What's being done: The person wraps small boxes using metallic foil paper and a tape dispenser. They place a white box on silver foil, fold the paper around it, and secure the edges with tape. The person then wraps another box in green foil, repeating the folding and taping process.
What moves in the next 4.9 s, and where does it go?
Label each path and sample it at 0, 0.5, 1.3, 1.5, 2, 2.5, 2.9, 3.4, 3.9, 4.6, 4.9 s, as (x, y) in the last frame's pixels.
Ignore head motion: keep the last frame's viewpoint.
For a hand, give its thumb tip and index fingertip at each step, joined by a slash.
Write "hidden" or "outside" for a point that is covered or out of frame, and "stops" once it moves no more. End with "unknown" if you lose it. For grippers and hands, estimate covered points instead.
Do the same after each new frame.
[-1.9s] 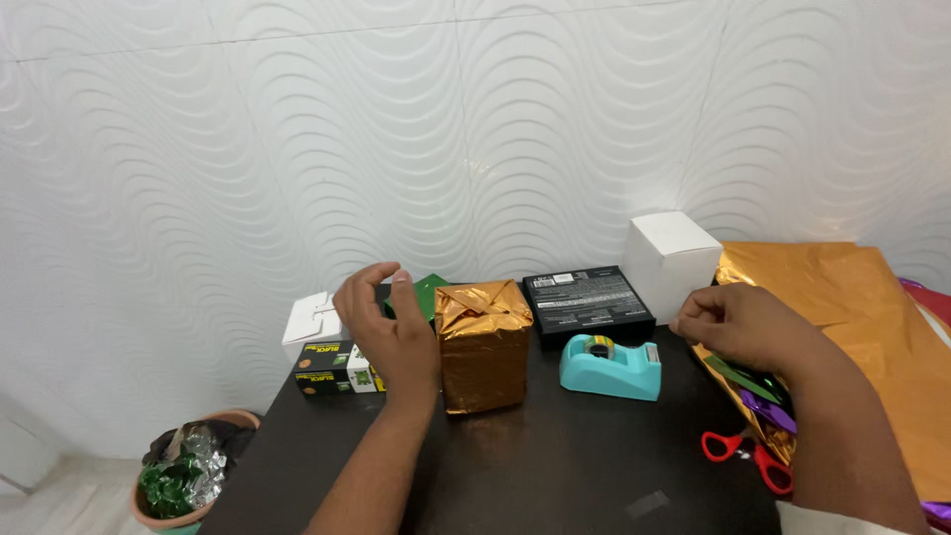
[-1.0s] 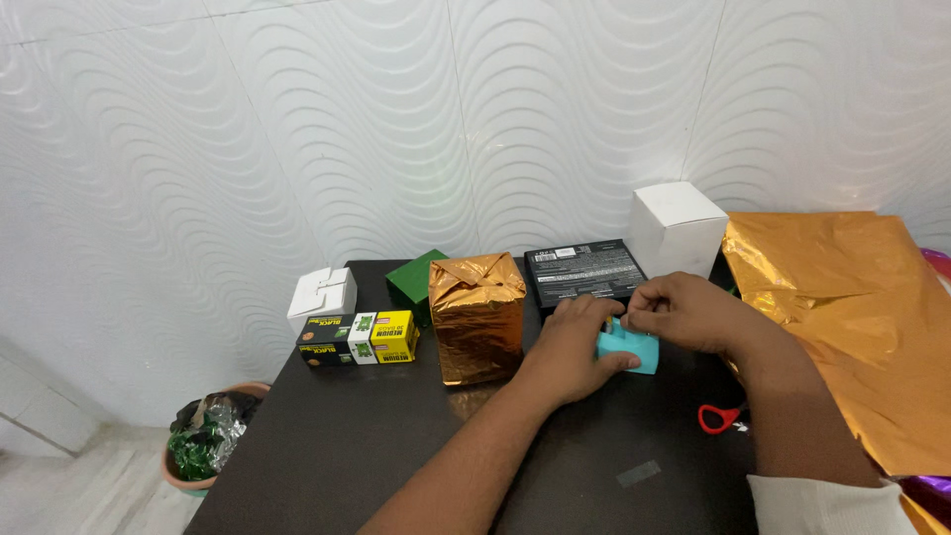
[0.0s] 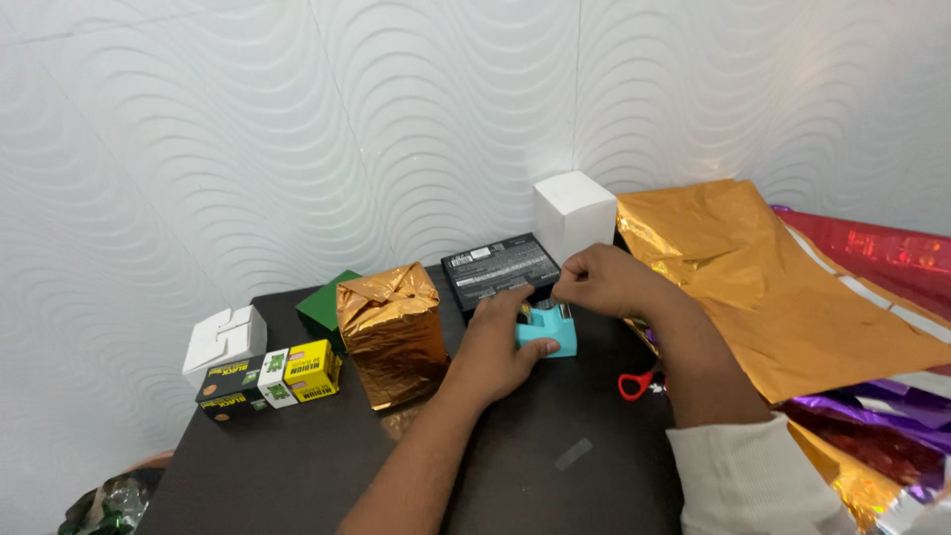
strip of clear tape: (553, 299) (559, 298) (572, 294) (571, 297) (582, 320) (569, 238) (535, 236) (522, 252) (380, 291) (366, 290) (372, 279)
left hand: (552, 346)/(529, 284) (554, 345)/(525, 281) (553, 338)/(527, 279) (553, 338)/(527, 279) (557, 337)/(530, 279) (552, 312)/(510, 253) (376, 216)/(373, 214) (309, 264)/(289, 235) (309, 267)/(358, 277) (335, 272)/(360, 284) (354, 279)/(367, 289)
right hand: (561, 297)/(576, 301) (563, 295)/(584, 306) (578, 291)/(581, 308) (575, 296)/(584, 312) (588, 324)/(594, 333) (568, 226)/(578, 227) (540, 237)/(541, 225) (525, 245)/(534, 227) (387, 282)/(408, 275) (377, 288)/(394, 287) (376, 274)/(397, 265)

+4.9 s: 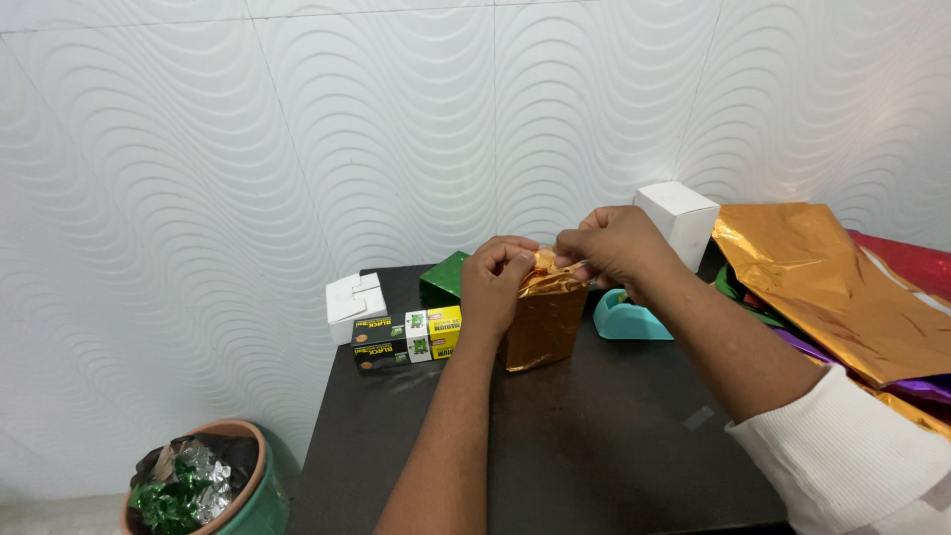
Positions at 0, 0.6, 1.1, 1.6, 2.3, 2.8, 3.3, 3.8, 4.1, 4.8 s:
box wrapped in copper-gold foil: (544, 312) (543, 314) (540, 318) (538, 319) (521, 267) (542, 262) (527, 272) (532, 265) stops
box wrapped in green foil: (443, 279) (443, 279) (443, 279) (443, 279) (467, 272) (467, 274) (469, 280) stops
small white box with folded flaps: (355, 302) (355, 302) (355, 302) (355, 302) (355, 302) (355, 302) (355, 302) (355, 302) (355, 302) (387, 290)
strip of clear tape: (545, 256) (536, 259) (537, 273) (544, 287) hidden hidden hidden hidden hidden hidden
left hand: (524, 255)/(530, 266) (523, 253)/(528, 271) (532, 265)/(523, 248) (534, 273)/(527, 258) (457, 255)/(441, 237) (485, 296)/(443, 267) (469, 277)/(439, 277) (458, 277)/(439, 271) (451, 274)/(430, 267) (399, 308)/(347, 285)
right hand: (560, 249)/(577, 243) (545, 265)/(568, 260) (547, 277)/(563, 277) (548, 292)/(583, 321) (515, 301)/(545, 257) (536, 291)/(563, 251) (541, 299)/(561, 251) (542, 313)/(546, 288) (538, 318)/(540, 285) (538, 320)/(544, 308)

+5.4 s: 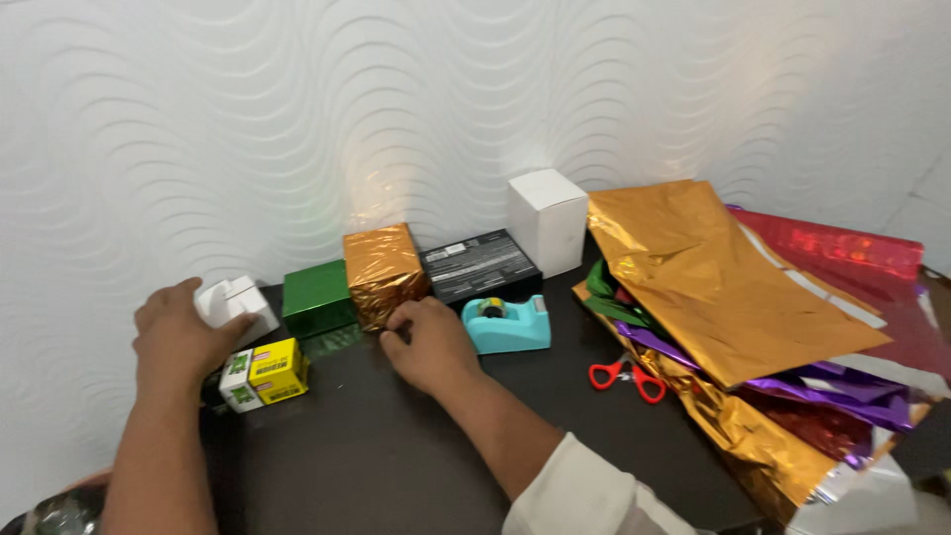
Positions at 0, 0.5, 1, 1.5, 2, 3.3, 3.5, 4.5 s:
small white box with folded flaps: (235, 308) (230, 293) (202, 241) (294, 219) (304, 221) (367, 243) (381, 270) (396, 363)
green and silver foil sheet: (611, 294) (611, 294) (611, 294) (611, 294) (686, 177) (672, 328) (672, 328) (667, 266)
flat gold foil sheet: (713, 275) (713, 275) (713, 275) (713, 275) (646, 130) (756, 243) (782, 272) (782, 272)
purple foil sheet: (817, 389) (817, 389) (817, 389) (817, 389) (817, 389) (817, 389) (803, 419) (825, 381)
left hand: (254, 320)/(193, 284) (271, 315)/(255, 294) (247, 282)/(243, 268) (330, 254)/(323, 218) (338, 259)/(331, 225) (385, 273)/(385, 236) (398, 307)/(404, 269) (763, 301)/(763, 293)
right hand: (384, 336)/(395, 328) (383, 339)/(393, 334) (404, 292)/(407, 288) (599, 317)/(614, 293) (729, 143)/(719, 154) (875, 315)/(866, 303) (852, 375)/(849, 358) (813, 398)/(797, 340)

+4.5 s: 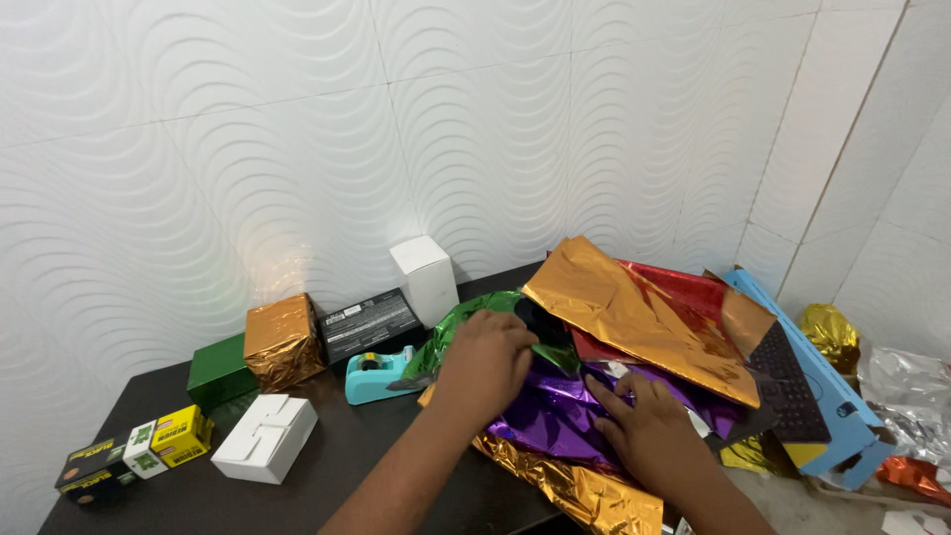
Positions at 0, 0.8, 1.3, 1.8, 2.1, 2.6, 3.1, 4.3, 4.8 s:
green and silver foil sheet: (483, 327) (446, 217) (355, 187) (241, 402) (239, 504) outside outside outside outside
purple foil sheet: (572, 413) (527, 355) (548, 351) (546, 363) (540, 356) stops
left hand: (526, 354)/(531, 346) (385, 129)/(387, 131) (188, 142)/(202, 161) (30, 382)/(61, 396) outside outside outside outside outside
right hand: (598, 426)/(588, 378) (584, 415)/(575, 376) (589, 411)/(582, 375) (602, 416)/(603, 371) (556, 371)/(557, 341) (310, 435)/(299, 418) outside/(172, 526) outside outside

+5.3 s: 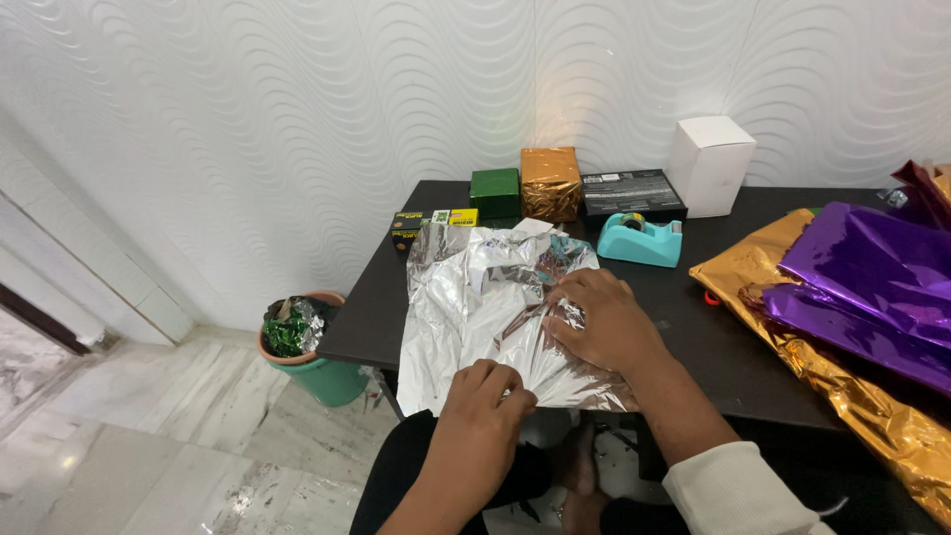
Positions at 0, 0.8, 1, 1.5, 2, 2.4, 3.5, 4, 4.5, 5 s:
small white box with folded flaps: (533, 227) (533, 227) (533, 227) (533, 227) (533, 227) (505, 237) (595, 204) (607, 218) (573, 220) (558, 249)
green and silver foil sheet: (502, 315) (526, 320) (530, 319) (511, 315) (513, 290) (511, 286) (542, 280) (522, 295) stops
left hand: (520, 417)/(529, 410) (523, 319)/(516, 288) (516, 327)/(506, 288) (506, 327)/(492, 286) (501, 323)/(493, 280) (512, 324)/(501, 281) (523, 289)/(513, 253) (490, 191)/(487, 184) (473, 210)/(457, 223) (464, 227)/(431, 253)
right hand: (551, 327)/(554, 303) (561, 324)/(558, 298) (560, 306)/(570, 285) (577, 271)/(584, 274) (597, 176)/(594, 178) (493, 233)/(514, 193) (591, 187)/(629, 155) (596, 204)/(621, 167) (554, 225)/(580, 150) (542, 266)/(535, 199)

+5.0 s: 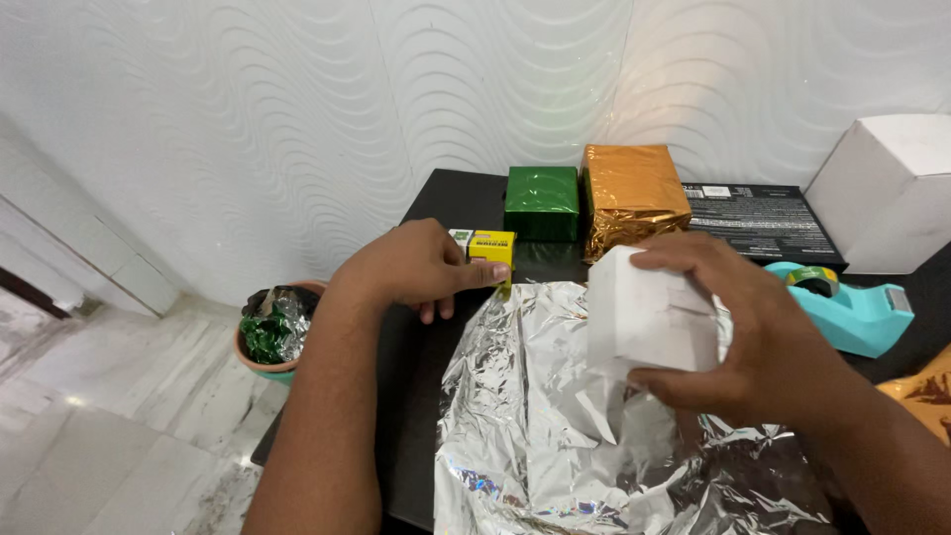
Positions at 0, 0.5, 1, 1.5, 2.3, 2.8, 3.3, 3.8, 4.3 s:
small white box with folded flaps: (651, 315) (633, 337) (669, 280) (669, 310) (641, 282) (646, 268) (640, 269) (624, 321) (616, 339)
green and silver foil sheet: (580, 428) (594, 435) (636, 457) stops
left hand: (507, 274)/(452, 305) (501, 320)/(499, 291) (532, 254)/(513, 232) (608, 301)/(623, 235) (572, 246)/(596, 242) (565, 231)/(588, 240) (570, 249)/(590, 251) (584, 314)/(609, 274) (591, 346)/(605, 300)
right hand: (643, 380)/(643, 259) (623, 406)/(606, 290) (714, 252)/(656, 223) (715, 225)/(640, 255) (682, 311)/(646, 248) (681, 289)/(657, 239) (677, 305)/(663, 250) (653, 351)/(652, 299) (673, 321)/(629, 274)

